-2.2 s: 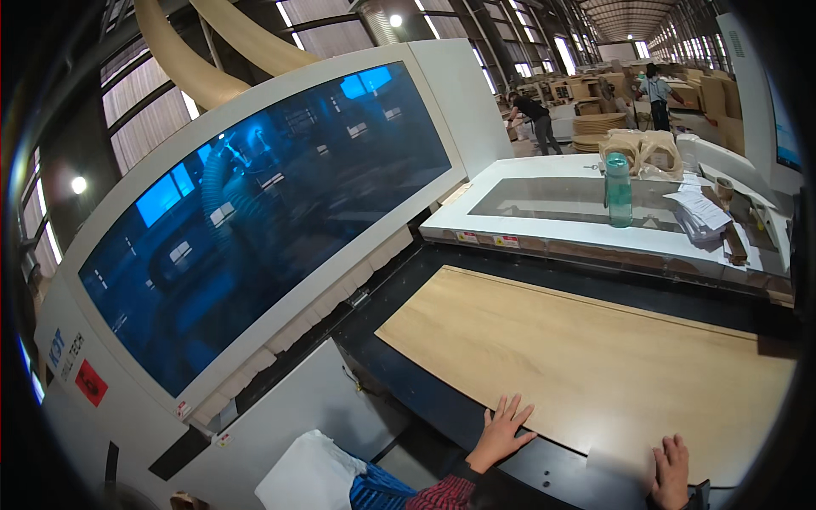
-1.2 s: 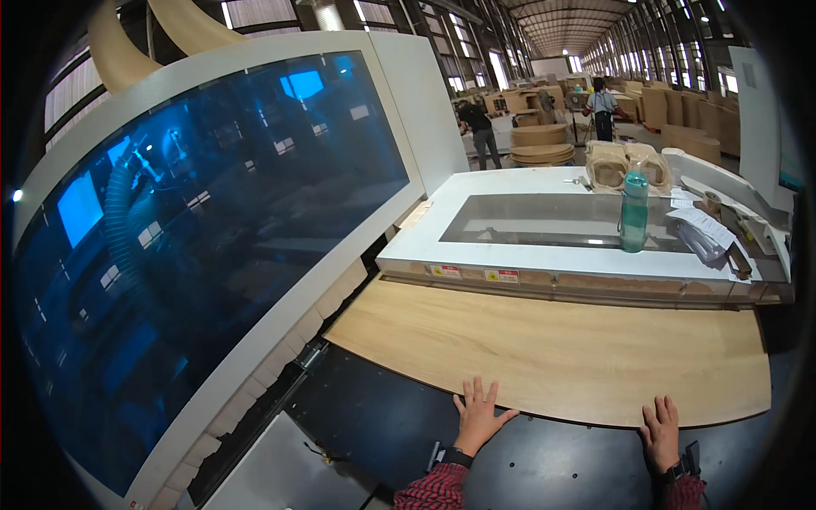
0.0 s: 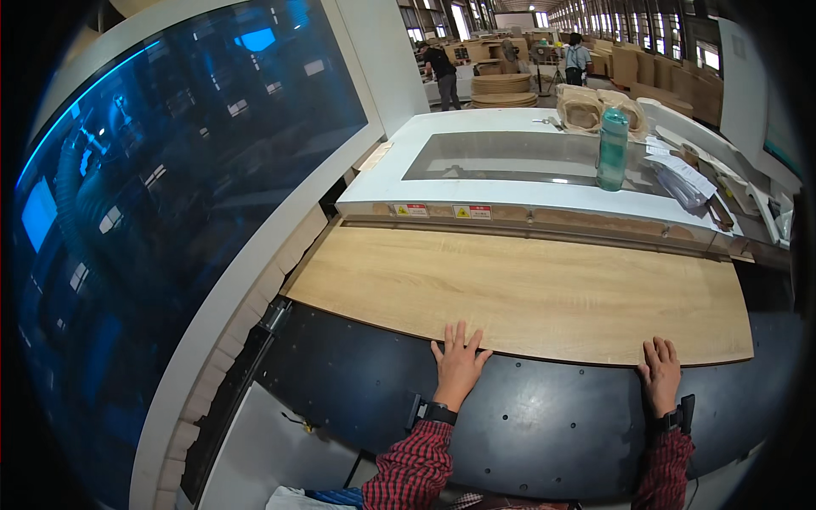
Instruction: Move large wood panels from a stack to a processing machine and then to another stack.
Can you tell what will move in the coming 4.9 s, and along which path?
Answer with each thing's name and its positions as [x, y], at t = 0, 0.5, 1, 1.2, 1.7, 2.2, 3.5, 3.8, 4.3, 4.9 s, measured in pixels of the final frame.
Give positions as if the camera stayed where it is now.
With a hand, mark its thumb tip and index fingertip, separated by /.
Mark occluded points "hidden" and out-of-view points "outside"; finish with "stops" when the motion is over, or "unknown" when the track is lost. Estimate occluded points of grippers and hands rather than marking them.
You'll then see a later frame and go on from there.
left hand: [489, 352]/[478, 330] [488, 353]/[477, 331] [488, 354]/[476, 333] [489, 354]/[478, 332] [487, 354]/[477, 332] [525, 387]/[518, 360] unknown
right hand: [643, 369]/[651, 344] [647, 373]/[658, 345] [647, 374]/[659, 347] [649, 373]/[662, 347] [648, 373]/[660, 346] [628, 400]/[632, 387] unknown

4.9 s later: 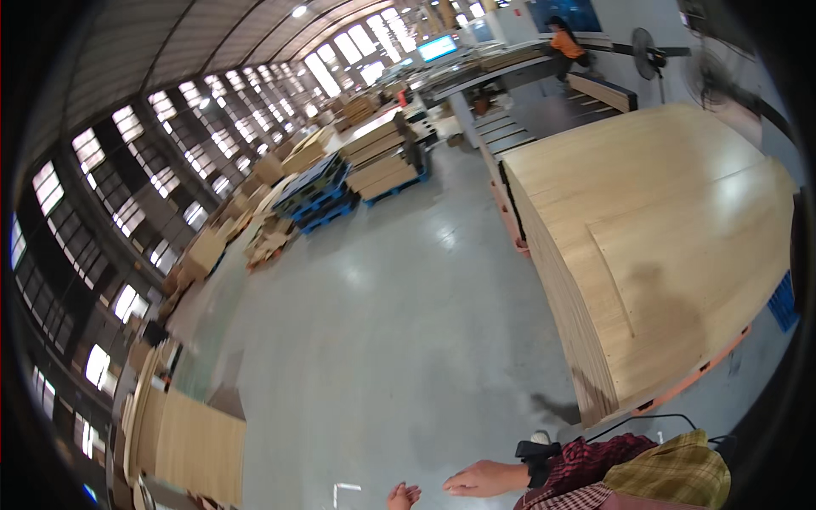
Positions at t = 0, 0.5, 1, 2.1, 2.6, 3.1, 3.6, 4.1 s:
large wood panel with drilled holes: [701, 255] [701, 255] [701, 255] [713, 271] [701, 289] [699, 292] [697, 291] [685, 294]
left hand: [400, 485]/[411, 483] [458, 340]/[462, 340] [558, 246]/[561, 242] [600, 262]/[603, 262] [569, 286]/[573, 288] [557, 284]/[559, 298] [570, 278]/[571, 290] [568, 268]/[570, 268]
right hand: [454, 495]/[445, 491] [469, 346]/[464, 340] [593, 327]/[598, 323] [643, 385]/[651, 383] [612, 427]/[613, 425] [599, 424]/[593, 431] [615, 413]/[633, 415] [619, 412]/[635, 411]

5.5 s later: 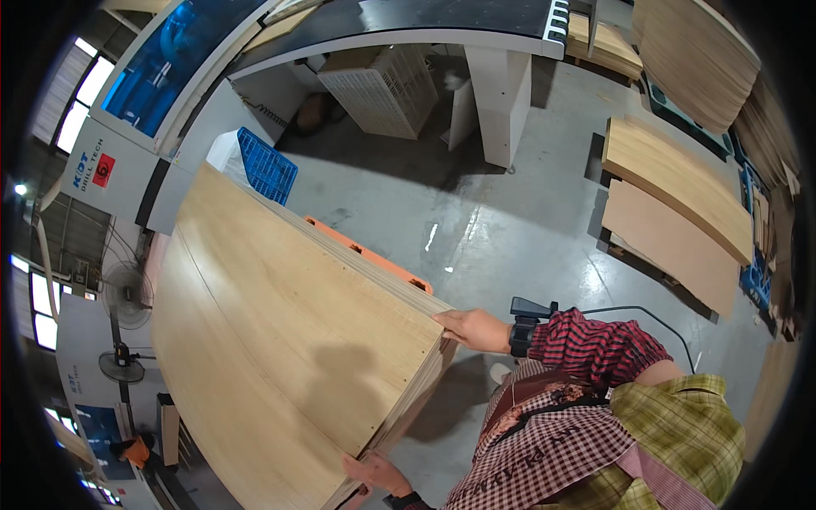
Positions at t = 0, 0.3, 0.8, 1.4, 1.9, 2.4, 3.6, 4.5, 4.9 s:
large wood panel with drilled holes: [291, 306] [284, 316] [265, 320] [265, 320] [265, 320] [265, 320] [203, 211] [209, 207] [206, 201]
left hand: [365, 454]/[345, 454] [363, 457]/[342, 459] [482, 278]/[466, 269] [369, 160]/[369, 160] [293, 154]/[295, 157] [266, 172]/[273, 176] [234, 175]/[239, 173] stops
right hand: [446, 337]/[436, 317] [448, 340]/[438, 324] [485, 273]/[485, 271] [418, 157]/[417, 162] [391, 123]/[396, 128] [288, 131]/[291, 136] [218, 158]/[211, 162] stops

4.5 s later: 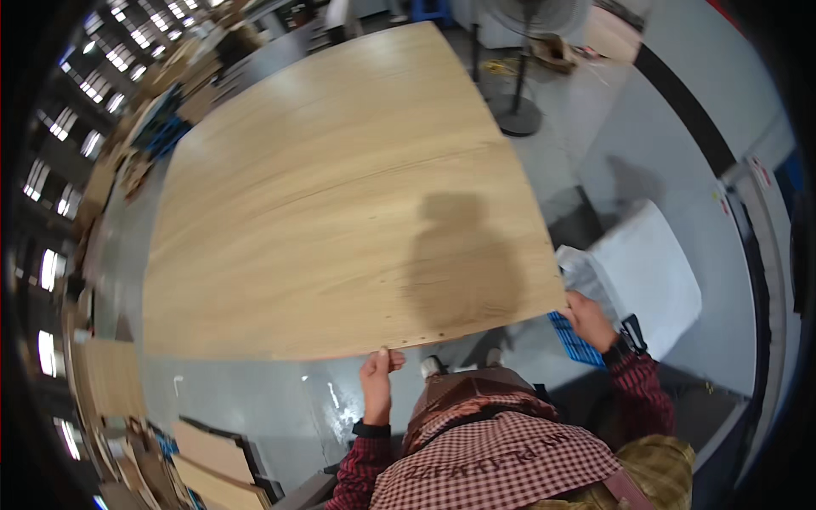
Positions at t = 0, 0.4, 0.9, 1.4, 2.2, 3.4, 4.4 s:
large wood panel with drilled holes: [370, 265] [410, 258] [414, 261] [383, 253] [330, 231] [330, 231] hidden
left hand: [382, 349]/[399, 355] [384, 348]/[396, 357] [378, 349]/[394, 354] [379, 347]/[395, 352] [353, 464]/[359, 463] [281, 465]/[285, 464] [234, 489]/[237, 486]
right hand: [561, 312]/[561, 296] [564, 314]/[570, 305] [563, 317]/[571, 308] [562, 316]/[570, 303] [338, 420]/[334, 411] [193, 427]/[195, 426] [180, 438]/[184, 437]

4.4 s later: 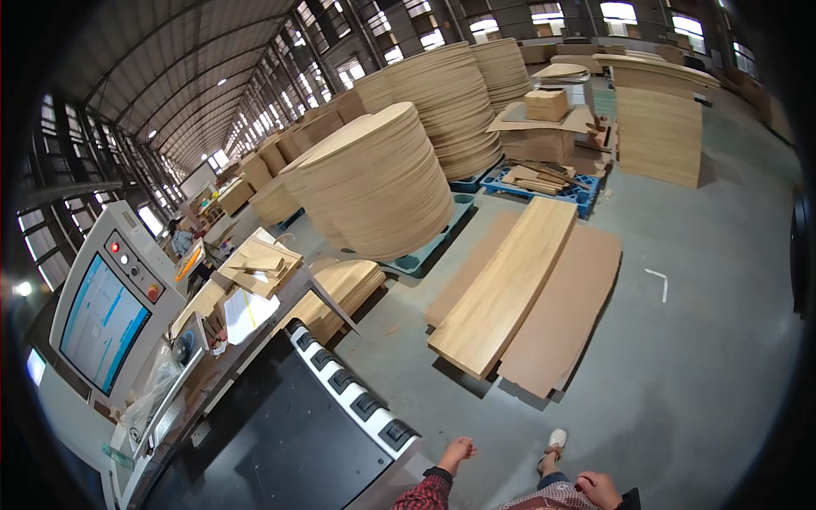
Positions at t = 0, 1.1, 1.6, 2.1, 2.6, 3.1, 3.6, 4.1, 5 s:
long plain wood panel: [510, 280] [510, 280] [497, 304] [500, 306] [508, 310] [568, 288] [579, 299] [598, 325] [586, 300]
left hand: [470, 438]/[472, 442] [447, 369]/[451, 373] [464, 372]/[464, 375] [464, 379]/[464, 381] [490, 375]/[493, 379] [545, 365]/[541, 370] [574, 293]/[574, 301] [585, 314]/[585, 318] [574, 299]/[573, 305]
right hand: [581, 479]/[579, 477] [514, 373]/[514, 379] [495, 374]/[498, 377] [497, 363]/[497, 372] [523, 362]/[524, 364] [609, 339]/[609, 338] [652, 391]/[656, 382] [707, 380]/[704, 364] [668, 235]/[661, 231]

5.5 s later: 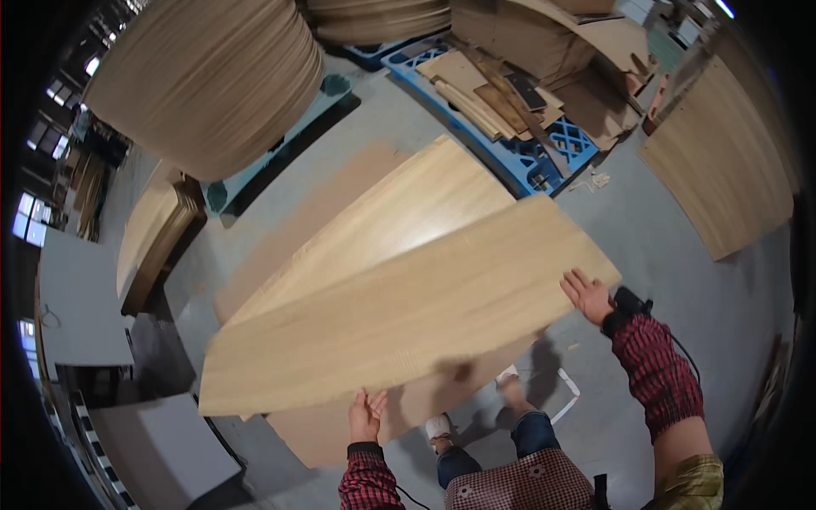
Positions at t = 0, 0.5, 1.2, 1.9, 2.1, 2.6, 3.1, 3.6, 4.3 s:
long plain wood panel: [414, 319] [357, 281] [357, 281] [357, 281] [357, 281] [357, 281] hidden hidden hidden
left hand: [362, 390]/[367, 388] [433, 469]/[429, 467] outside outside outside outside outside outside unknown
right hand: [578, 297]/[566, 280] [530, 248]/[504, 235] outside [323, 493]/[323, 486] outside outside outside unknown

